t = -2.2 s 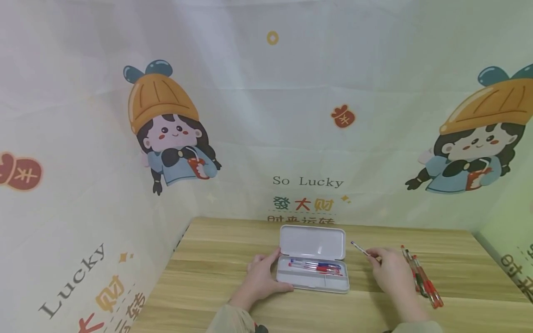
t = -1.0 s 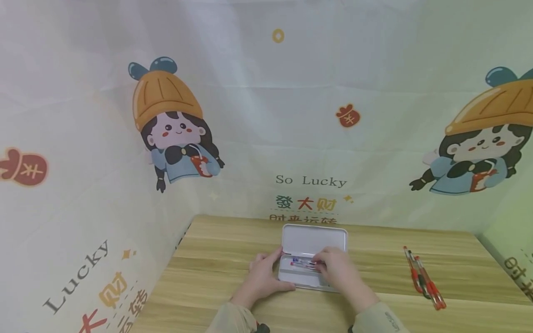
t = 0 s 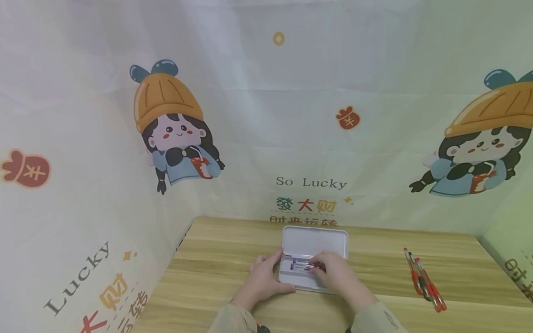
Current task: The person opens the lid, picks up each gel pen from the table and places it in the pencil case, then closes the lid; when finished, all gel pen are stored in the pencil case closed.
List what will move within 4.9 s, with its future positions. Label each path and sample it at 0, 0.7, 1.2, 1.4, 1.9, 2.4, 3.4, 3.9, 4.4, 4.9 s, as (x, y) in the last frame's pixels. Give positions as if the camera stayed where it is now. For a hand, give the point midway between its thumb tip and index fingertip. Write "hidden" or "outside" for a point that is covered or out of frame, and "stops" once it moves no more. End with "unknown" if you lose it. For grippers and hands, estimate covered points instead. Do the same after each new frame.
red gel pen: (431, 284) (431, 284) (431, 284) (431, 284) (431, 284) (431, 284) (429, 282) (428, 279) (412, 266) (380, 259)
right hand: (301, 260) (331, 243) (355, 242) (365, 243) (387, 248) (406, 259) (414, 275) (413, 273) (395, 256) (365, 251)

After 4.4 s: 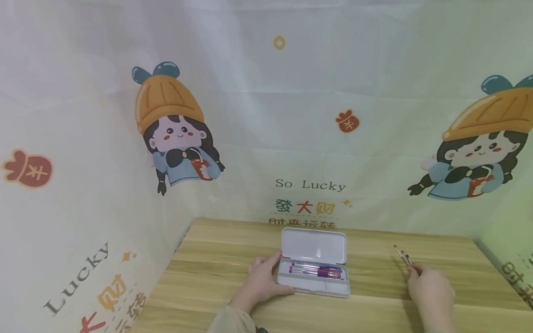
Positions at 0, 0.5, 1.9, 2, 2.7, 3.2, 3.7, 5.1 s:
red gel pen: (411, 268) (379, 261) (314, 269) stops
right hand: (394, 258) (364, 254) (307, 264) (306, 265) (307, 257) (331, 245) (358, 245) (409, 271)

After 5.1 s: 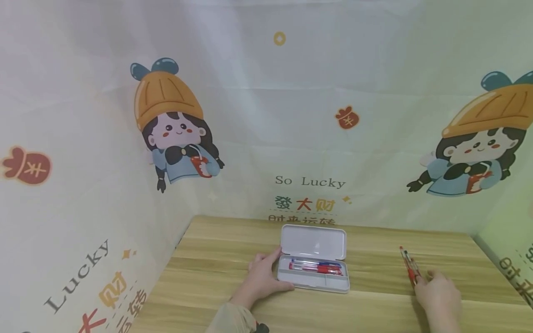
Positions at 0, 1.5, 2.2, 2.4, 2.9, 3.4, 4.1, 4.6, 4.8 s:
red gel pen: (419, 273) (421, 274) (394, 259) (384, 257) (354, 253) (323, 257) (314, 263) stops
right hand: (408, 267) (402, 264) (375, 251) (367, 249) (341, 249) (314, 253) (303, 258) stops

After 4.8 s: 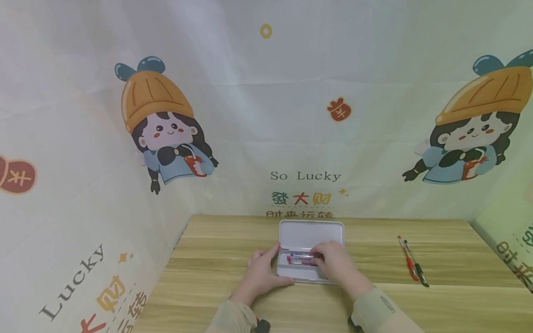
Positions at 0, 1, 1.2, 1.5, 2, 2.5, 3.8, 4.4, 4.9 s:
black gel pen: (416, 264) (416, 264) (416, 264) (416, 264) (416, 264) (416, 264) (415, 260) (377, 243) (352, 243)
right hand: (302, 251) (340, 232) (349, 232) (364, 235) (386, 241) (403, 252) (405, 259) (369, 243) (346, 242)

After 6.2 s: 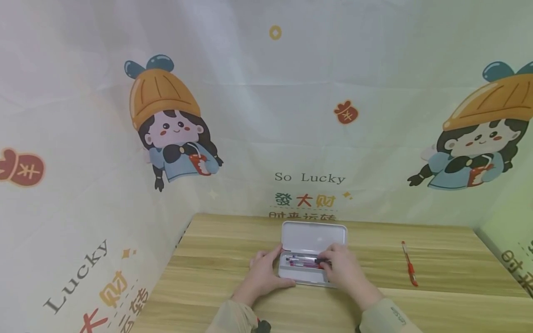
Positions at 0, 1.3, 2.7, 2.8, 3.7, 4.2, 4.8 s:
red gel pen: (410, 264) (410, 264) (410, 264) (410, 264) (411, 265) (409, 264) (396, 253)
right hand: (310, 255) (330, 238) (391, 248) (393, 251) (394, 261) (394, 262) (381, 250)

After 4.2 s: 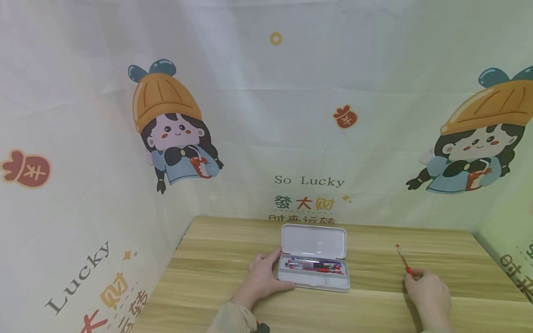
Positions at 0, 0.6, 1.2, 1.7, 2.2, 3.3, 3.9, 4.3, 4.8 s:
red gel pen: (407, 266) (394, 256) (365, 243) (337, 245) (314, 251) (311, 258) stops
right hand: (393, 265) (380, 253) (357, 245) (335, 245) (314, 247) (310, 249) (324, 219) (325, 219) (321, 223)

